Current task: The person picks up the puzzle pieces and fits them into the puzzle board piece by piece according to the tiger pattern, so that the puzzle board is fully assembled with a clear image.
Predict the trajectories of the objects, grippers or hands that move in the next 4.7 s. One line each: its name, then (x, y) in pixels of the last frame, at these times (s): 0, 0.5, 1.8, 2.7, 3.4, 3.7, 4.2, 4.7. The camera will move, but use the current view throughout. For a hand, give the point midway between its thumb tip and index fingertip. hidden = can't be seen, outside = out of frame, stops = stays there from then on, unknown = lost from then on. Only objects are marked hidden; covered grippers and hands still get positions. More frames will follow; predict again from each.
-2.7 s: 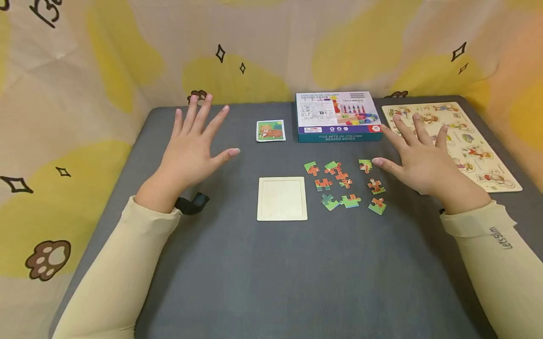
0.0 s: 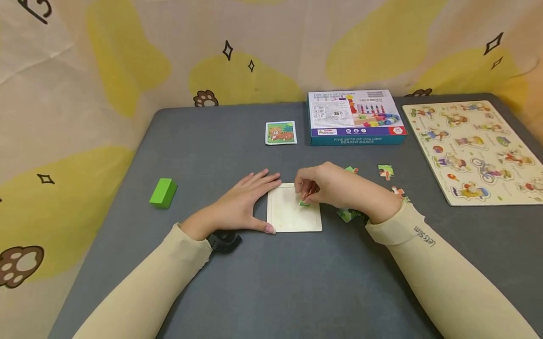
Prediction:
green and orange corner puzzle piece with tiger hind legs: (305, 201) (308, 219) stops
teal and green corner puzzle piece: (345, 215) (345, 215) (344, 213) (325, 195) (303, 184) (303, 191) stops
right hand: (299, 201) (296, 218) (339, 215) (318, 203) (300, 181) (297, 187) (306, 203) (312, 205)

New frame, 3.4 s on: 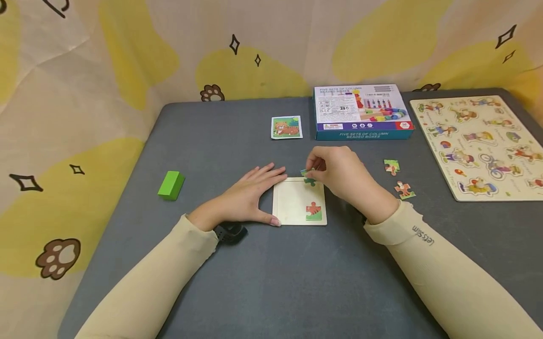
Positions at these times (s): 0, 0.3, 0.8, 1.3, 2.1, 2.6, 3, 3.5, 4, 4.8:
teal and green corner puzzle piece: (309, 177) (308, 185) (310, 188) stops
orange and teal edge puzzle piece: hidden hidden hidden hidden (342, 186) (339, 189) (328, 185) (316, 186) (310, 201) (312, 201)
right hand: (306, 175) (303, 181) (311, 197) (317, 199) (345, 191) (340, 191) (317, 182) (312, 187) (304, 197) (314, 199)

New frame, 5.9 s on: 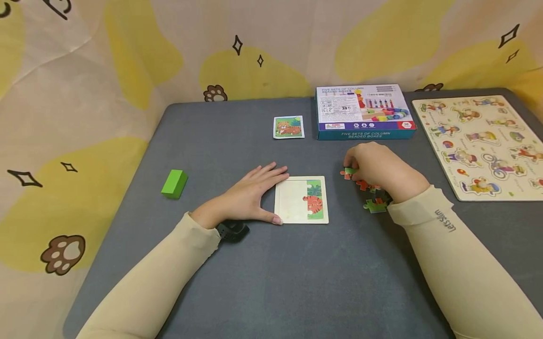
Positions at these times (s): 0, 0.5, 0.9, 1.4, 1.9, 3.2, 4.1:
green and orange edge puzzle piece with tiger legs: (349, 173) (344, 173) (326, 172) (306, 191) (297, 207) (298, 214) (299, 213)
right hand: (346, 173) (341, 178) (319, 173) (297, 189) (292, 203) (295, 215) (354, 184)

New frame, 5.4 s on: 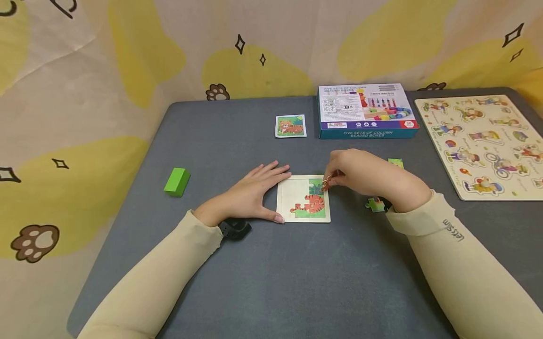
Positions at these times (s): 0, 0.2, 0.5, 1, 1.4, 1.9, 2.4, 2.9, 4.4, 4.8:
orange tiger body puzzle piece: (326, 184) (311, 186) (304, 193) (303, 196) stops
light green corner puzzle piece with tiger paw: (396, 163) (396, 163) (396, 163) (396, 163) (396, 163) (396, 163) hidden hidden (323, 175) (297, 184)
right hand: (324, 186) (308, 186) (302, 190) (299, 194) (299, 196) (301, 192) (351, 172) (393, 167) (319, 172) (290, 185)

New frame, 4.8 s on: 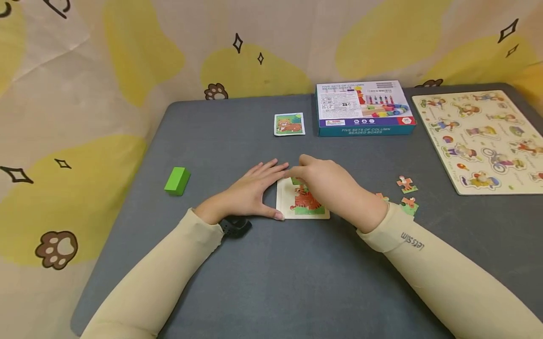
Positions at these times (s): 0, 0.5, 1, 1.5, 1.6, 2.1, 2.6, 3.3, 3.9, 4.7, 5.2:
light green corner puzzle piece with tiger paw: (296, 180) (277, 196) (277, 204) (282, 206) (284, 206) (286, 206) stops
right hand: (290, 182) (276, 193) (276, 201) (280, 204) (281, 204) (282, 203) (281, 202) (286, 212) (289, 211) (291, 215) (311, 196)

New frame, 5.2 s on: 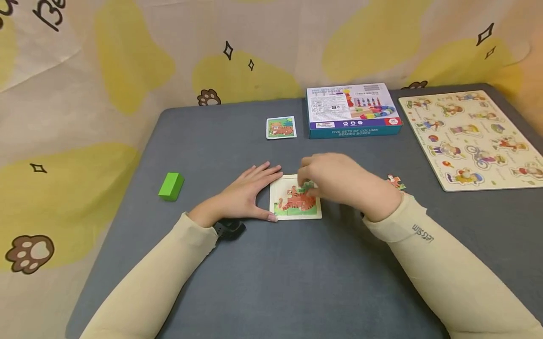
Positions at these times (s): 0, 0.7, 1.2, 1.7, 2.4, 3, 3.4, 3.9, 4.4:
green puzzle piece with blue edge and orange tab: (366, 198) (365, 199) (364, 200) (339, 188) (296, 172) (292, 178) (291, 183) stops
right hand: (303, 197) (363, 195) (358, 201) (327, 190) (297, 171) (291, 176) (291, 182) (291, 181) (293, 186)

